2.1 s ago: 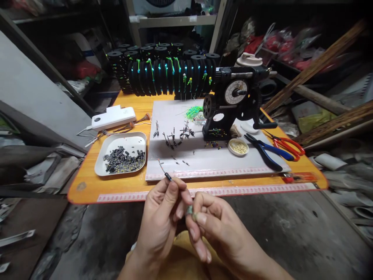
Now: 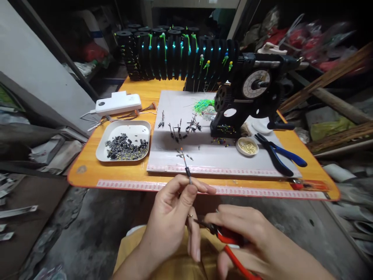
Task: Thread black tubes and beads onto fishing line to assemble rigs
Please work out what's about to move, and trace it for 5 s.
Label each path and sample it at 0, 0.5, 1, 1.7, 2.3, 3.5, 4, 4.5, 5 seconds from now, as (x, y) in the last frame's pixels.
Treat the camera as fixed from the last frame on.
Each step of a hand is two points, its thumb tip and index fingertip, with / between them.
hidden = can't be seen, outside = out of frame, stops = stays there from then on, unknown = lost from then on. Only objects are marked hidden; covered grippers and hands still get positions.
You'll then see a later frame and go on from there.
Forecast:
red-handled cutters: (230, 244) (226, 245) (263, 191) (294, 146) stops
fishing line rig with black tube: (188, 171) (183, 170) (184, 171) (176, 161) (178, 157) (150, 176) (160, 168) (169, 160) (158, 164)
small black rig connector: hidden hidden hidden hidden hidden hidden hidden (105, 133) (150, 206)
left hand: (194, 183)/(206, 196) (191, 181)/(201, 194) (190, 182)/(200, 198) (190, 189)/(191, 181) (179, 195)/(184, 211) unknown
right hand: (213, 258)/(201, 232) (213, 262)/(203, 242) unknown

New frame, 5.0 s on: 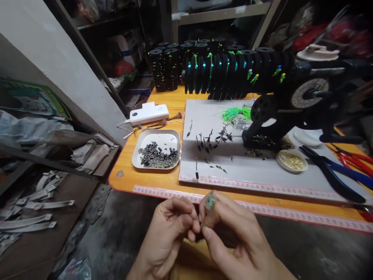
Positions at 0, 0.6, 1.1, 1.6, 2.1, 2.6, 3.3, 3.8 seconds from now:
fishing line rig with black tube: (197, 176) (201, 182) (200, 182) (204, 184) (198, 183) (202, 184) (201, 175) (212, 175)
small black rig connector: (195, 221) (197, 234) (197, 234) (197, 236) (196, 236) (196, 237) hidden hidden
left hand: (198, 217)/(192, 216) (197, 232)/(192, 231) (197, 237)/(192, 236) (197, 238)/(192, 234) (197, 238)/(191, 236) (195, 241)/(190, 238) (208, 236)/(200, 236) (222, 248)/(207, 251)
right hand: (207, 227)/(209, 243) (210, 238)/(208, 262) (211, 240)/(211, 265) (210, 243)/(209, 266) (210, 247)/(209, 269) (213, 247)/(212, 271) (200, 231)/(196, 237) (217, 255)/(208, 252)

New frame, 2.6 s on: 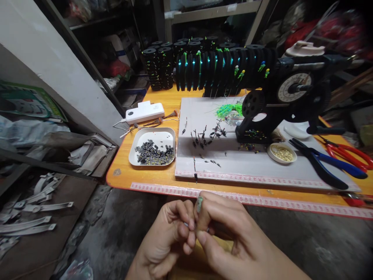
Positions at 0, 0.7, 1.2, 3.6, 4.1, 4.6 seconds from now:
fishing line rig with black tube: (195, 177) (194, 169) (204, 168) hidden (196, 174) (195, 173)
small black rig connector: (189, 226) hidden hidden hidden hidden (202, 195)
small gold bead: hidden hidden hidden (291, 158) (233, 219) hidden
left hand: (187, 228)/(184, 228) (200, 224)/(193, 224) (212, 233)/(200, 238) unknown
right hand: (205, 234)/(204, 254) (193, 220)/(190, 226) (207, 239)/(201, 238) (291, 161)/(287, 167) (231, 219)/(227, 222) (246, 190)/(249, 205)

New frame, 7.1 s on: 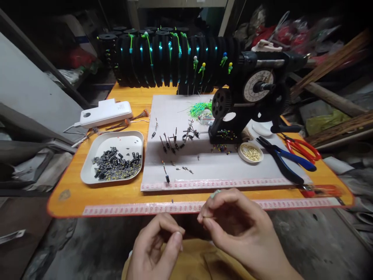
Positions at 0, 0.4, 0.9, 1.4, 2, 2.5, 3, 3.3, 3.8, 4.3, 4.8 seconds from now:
fishing line rig with black tube: (168, 184) (170, 186) (163, 194) (163, 188) (165, 185) (170, 195) (171, 205) (175, 203) (168, 192) (173, 191) (177, 199)
small black rig connector: (172, 209) (175, 213) (169, 224) (170, 214) (172, 213) (172, 222) (177, 233) (180, 232) hidden hidden hidden
small gold bead: (202, 220) (193, 248) (186, 266) (187, 260) (195, 258) (189, 260) (183, 262) (189, 263) hidden hidden hidden
right hand: (205, 220)/(212, 214) (198, 244)/(212, 234) (193, 264)/(209, 253) (197, 279)/(198, 259) (206, 264)/outside (197, 259)/(196, 255) (192, 262)/(205, 256) (192, 254)/(206, 251) (181, 230)/(191, 218) (193, 230)/(192, 239) (218, 237)/(214, 248)

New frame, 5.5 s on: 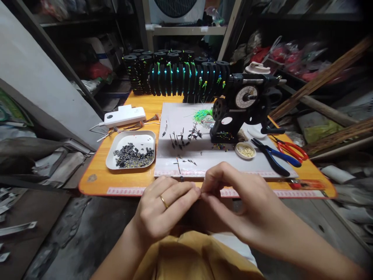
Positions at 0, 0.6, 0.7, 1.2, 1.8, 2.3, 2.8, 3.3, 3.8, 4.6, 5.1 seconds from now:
fishing line rig with black tube: (181, 178) (166, 175) (167, 175) (165, 173) (171, 171) (172, 172) (171, 171) (168, 173) (173, 170) (171, 174) (169, 176)
small gold bead: hidden (183, 192) (182, 192) (182, 189) (186, 185) (184, 185) (182, 185) (179, 184) (176, 182) (176, 184) (180, 187)
left hand: (191, 199)/(201, 193) (177, 193)/(181, 196) (177, 192)/(180, 196) (176, 189)/(181, 193) (184, 186)/(186, 187) (182, 185)/(183, 188) (182, 185)/(181, 192) (177, 188)/(184, 184) (176, 181)/(174, 185) (174, 183)/(174, 187) (173, 190)/(180, 190)
right hand: (210, 194)/(209, 195) (208, 203)/(186, 197) (206, 196)/(190, 195) (202, 190)/(199, 188) (195, 190)/(196, 202) (198, 183)/(192, 171) (191, 190)/(186, 194) (187, 184)/(186, 188) (181, 182)/(175, 184) (186, 187)/(178, 185) (190, 186)/(186, 188)

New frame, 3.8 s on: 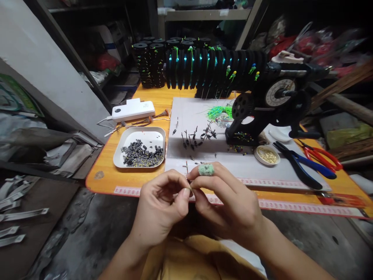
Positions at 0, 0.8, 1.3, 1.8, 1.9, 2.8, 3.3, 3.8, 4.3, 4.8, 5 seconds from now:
fishing line rig with black tube: (188, 176) (185, 180) (182, 181) (181, 182) (181, 183) (180, 180) (179, 180) (186, 181) (182, 183) (181, 177) (193, 172)
small gold bead: (192, 191) (192, 193) (195, 196) (194, 197) (194, 197) (193, 199) (193, 199) (194, 205) (192, 206) hidden hidden
left hand: (191, 188)/(190, 193) (189, 190)/(189, 196) (187, 198)/(196, 200) (195, 204)/(205, 203) (194, 204)/(203, 204) (187, 197)/(190, 202) (188, 201)/(191, 203) (189, 206)/(193, 209) (189, 209)/(190, 213) (181, 205)/(189, 202) (179, 200)/(189, 196)
right hand: (197, 191)/(192, 194) (204, 197)/(196, 196) (207, 196)/(204, 199) (207, 202)/(203, 204) (207, 201)/(203, 206) (194, 198)/(200, 203) (193, 195)/(194, 203) (196, 207)/(203, 217) (204, 208)/(196, 208) (201, 203)/(202, 211) (200, 199)/(200, 205)

